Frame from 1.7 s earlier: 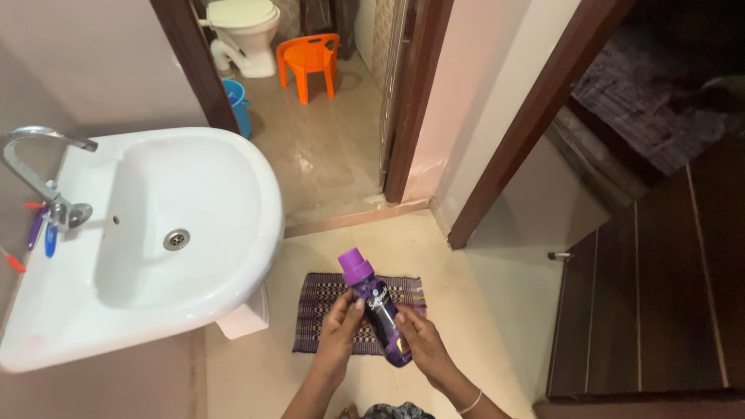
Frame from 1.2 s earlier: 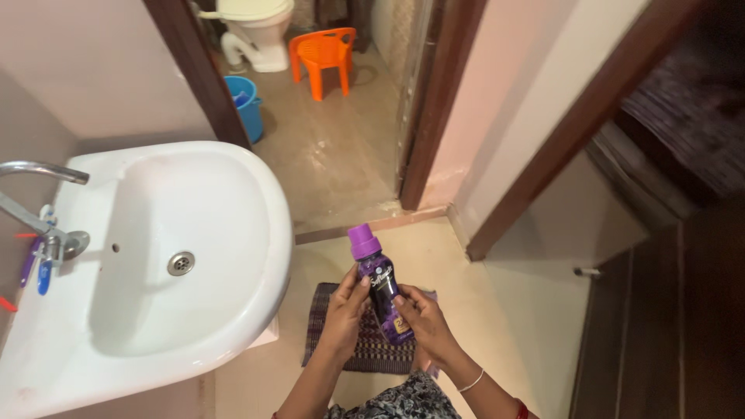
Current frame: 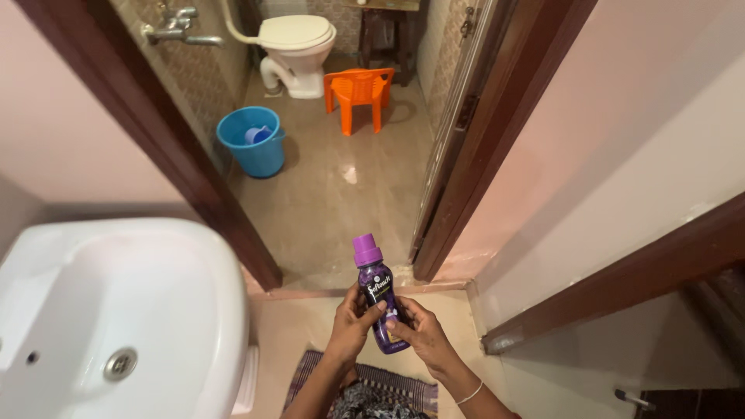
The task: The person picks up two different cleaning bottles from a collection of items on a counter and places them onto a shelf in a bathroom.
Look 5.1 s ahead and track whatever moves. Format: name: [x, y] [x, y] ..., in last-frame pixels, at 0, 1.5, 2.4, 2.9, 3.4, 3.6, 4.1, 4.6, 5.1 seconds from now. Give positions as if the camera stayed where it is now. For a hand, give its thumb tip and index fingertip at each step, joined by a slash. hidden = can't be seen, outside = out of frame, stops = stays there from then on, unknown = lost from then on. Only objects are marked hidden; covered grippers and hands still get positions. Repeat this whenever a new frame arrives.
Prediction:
purple fabric conditioner bottle: [378, 294] [361, 105] [345, 31] outside outside outside outside outside outside
left hand: [383, 304]/[377, 280] [368, 128]/[357, 115] [350, 51]/[343, 44] [345, 21]/[341, 16] [363, 6]/[358, 3] outside outside outside outside
right hand: [388, 322]/[388, 301] [366, 144]/[367, 138] [344, 68]/[349, 67] [341, 34]/[346, 36] [360, 23]/[363, 21] [369, 16]/[370, 13] [379, 13]/[379, 7] [383, 2]/outside outside

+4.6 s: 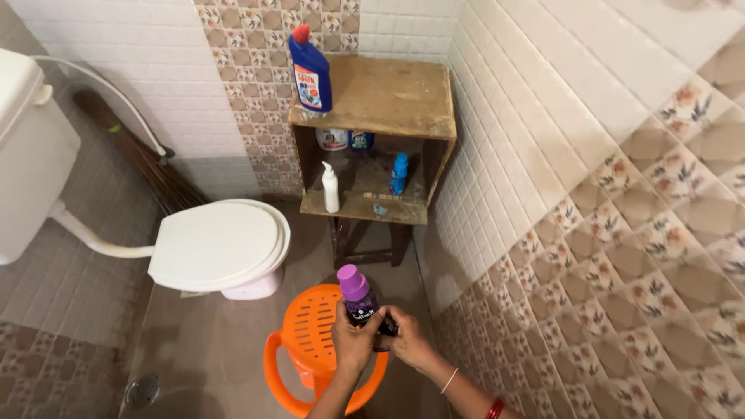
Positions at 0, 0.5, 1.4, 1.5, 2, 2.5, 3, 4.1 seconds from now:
purple fabric conditioner bottle: [362, 307] [350, 268] [397, 204] [403, 202] [400, 187] [395, 186] [393, 186] [389, 188]
left hand: [382, 310]/[360, 297] [367, 279]/[340, 265] [396, 242]/[376, 217] [402, 243]/[385, 220] [401, 232]/[388, 216] [399, 223]/[385, 213] [396, 215]/[383, 209] [404, 224]/[379, 221]
right hand: [372, 340]/[375, 316] [375, 258]/[365, 257] [392, 221]/[398, 206] [398, 216]/[404, 203] [397, 203]/[402, 189] [392, 204]/[397, 189] [388, 201]/[395, 189] [389, 220]/[368, 229]

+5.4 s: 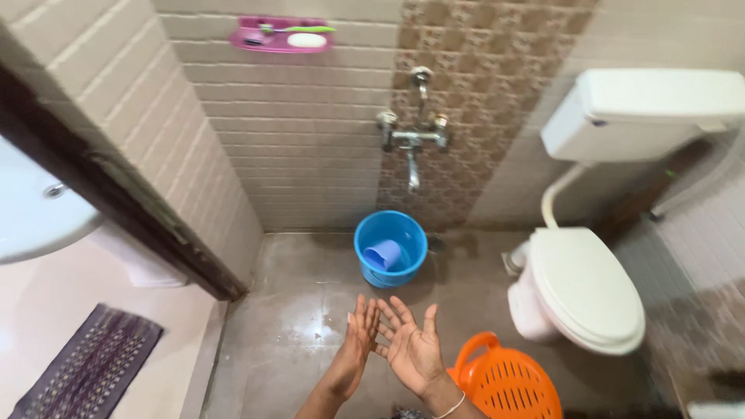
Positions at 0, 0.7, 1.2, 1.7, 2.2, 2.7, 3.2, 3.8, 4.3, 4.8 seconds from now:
left hand: [351, 317]/[365, 298] [298, 291]/[282, 278] [243, 298]/[216, 287] [102, 319]/[76, 309] [28, 322]/[5, 317] outside outside outside outside outside
right hand: [436, 307]/[388, 298] [314, 247]/[275, 272] [235, 257]/[201, 282] [105, 281]/[72, 310] [25, 287]/outside outside outside outside outside outside

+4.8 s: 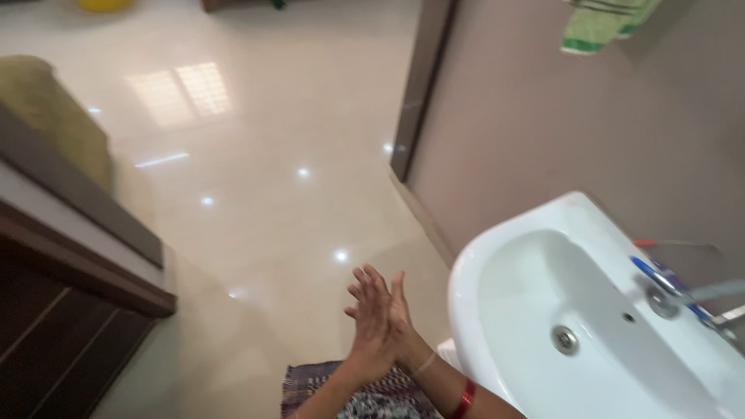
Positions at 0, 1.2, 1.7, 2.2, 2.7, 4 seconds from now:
left hand: [405, 325]/[379, 282] [326, 265]/[303, 236] [270, 244]/[252, 222] [271, 199]/[261, 179] [288, 173]/[282, 147] [300, 77]/[301, 68]
right hand: [406, 278]/[364, 269] [341, 242]/[305, 238] [283, 218]/[246, 220] [302, 174]/[266, 175] [307, 155]/[279, 154] [323, 62]/[302, 61]

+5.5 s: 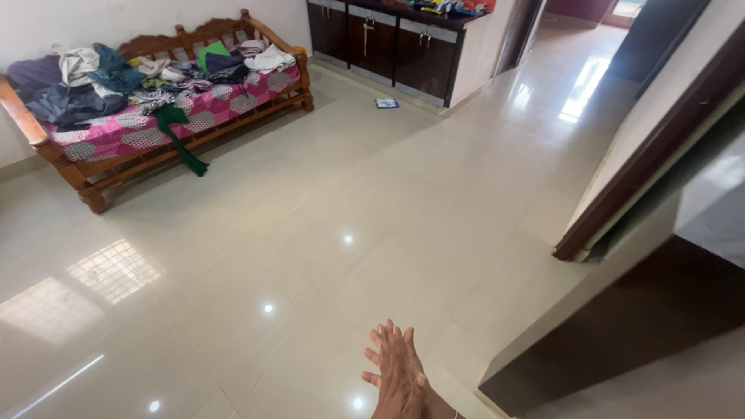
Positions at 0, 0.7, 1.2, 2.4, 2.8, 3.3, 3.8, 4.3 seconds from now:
left hand: [415, 367]/[387, 334] [426, 252]/[407, 231] [458, 227]/[443, 201] [452, 149]/[447, 137] [461, 141]/[453, 129] [449, 102]/[443, 96] [434, 93]/[428, 89] [453, 64]/[447, 58]
right hand: [412, 331]/[384, 326] [436, 232]/[404, 232] [457, 197]/[431, 197] [455, 125]/[436, 129] [462, 129]/[446, 135] [449, 91]/[440, 99] [440, 84]/[424, 92] [459, 53]/[442, 55]

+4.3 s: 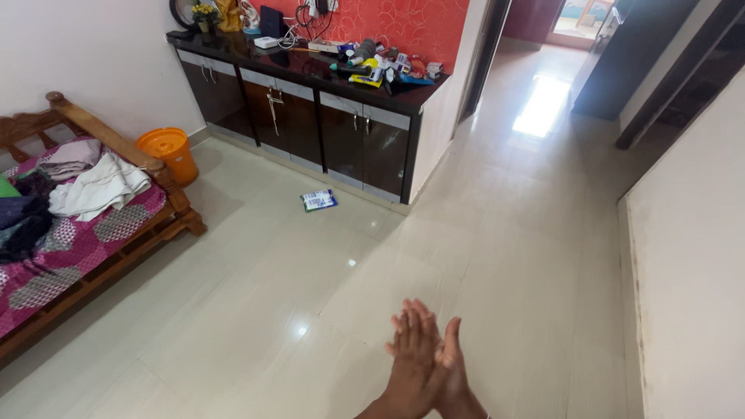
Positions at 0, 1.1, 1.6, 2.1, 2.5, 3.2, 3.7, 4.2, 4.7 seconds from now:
left hand: [450, 359]/[425, 315] [440, 217]/[420, 193] [411, 191]/[395, 179] [441, 161]/[427, 148] [446, 122]/[436, 116] [385, 92]/[395, 96] [382, 85]/[395, 88] [396, 75]/[403, 83] [404, 78]/[416, 81]
right hand: [459, 321]/[412, 303] [432, 220]/[412, 216] [421, 195]/[393, 199] [449, 144]/[422, 146] [464, 118]/[437, 121] [453, 80]/[429, 83] [446, 77]/[423, 79] [453, 66]/[432, 68] [459, 64]/[438, 64]

